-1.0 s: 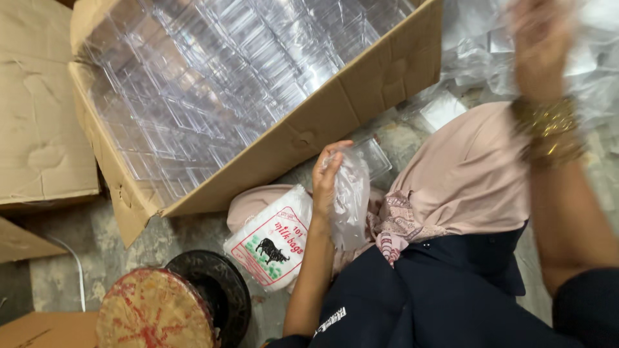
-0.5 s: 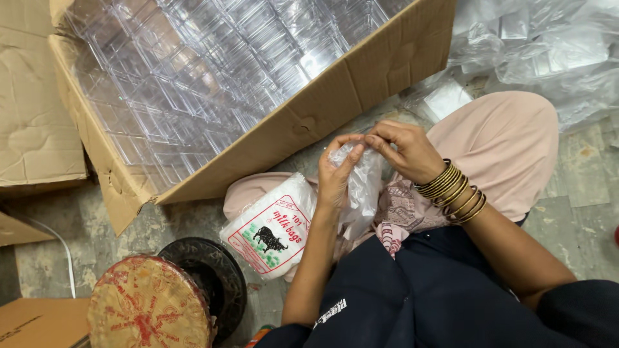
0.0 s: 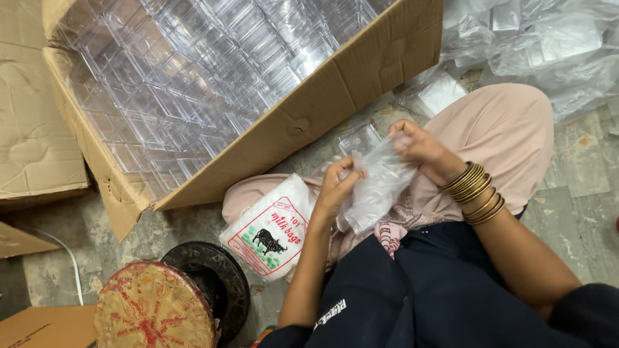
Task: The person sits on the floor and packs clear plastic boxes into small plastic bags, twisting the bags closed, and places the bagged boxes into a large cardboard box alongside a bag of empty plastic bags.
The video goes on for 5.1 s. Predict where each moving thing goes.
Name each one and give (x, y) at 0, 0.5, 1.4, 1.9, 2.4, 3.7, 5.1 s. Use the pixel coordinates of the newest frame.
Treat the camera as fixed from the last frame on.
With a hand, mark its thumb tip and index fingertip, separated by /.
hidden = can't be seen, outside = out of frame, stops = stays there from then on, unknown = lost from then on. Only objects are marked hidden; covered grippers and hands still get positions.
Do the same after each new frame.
small clear plastic bag: (379, 179) (364, 165) (340, 165) (503, 9) hidden hidden hidden
small clear plastic bag: hidden hidden hidden (322, 164) (301, 157) (330, 173) (354, 163)
bunch of empty clear plastic bags: (358, 208) (355, 179) (324, 182) (343, 179) (355, 172) (330, 188) (342, 182)
small clear plastic box: (360, 142) (361, 137) (352, 173) (500, 21) hidden hidden hidden
left hand: (362, 172)/(360, 175) (348, 146)/(338, 128) (346, 147)/(351, 140) (327, 143)/(338, 138) (338, 162)/(349, 150) (349, 146)/(351, 132) (341, 151)/(336, 142)
right hand: (397, 155)/(390, 136) (387, 150)/(382, 135) (366, 151)/(356, 140) (556, 4)/(542, 16) unknown

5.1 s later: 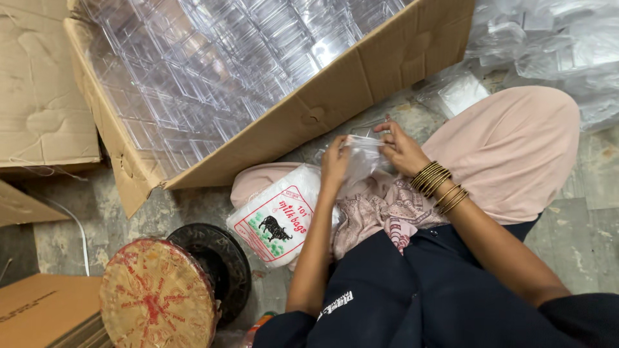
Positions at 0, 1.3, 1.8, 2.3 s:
bunch of empty clear plastic bags: (350, 176) (250, 185) (135, 116) (127, 127)
left hand: (352, 144)/(347, 135) (249, 126)/(254, 127) (171, 58)/(169, 67) (150, 62)/(154, 73)

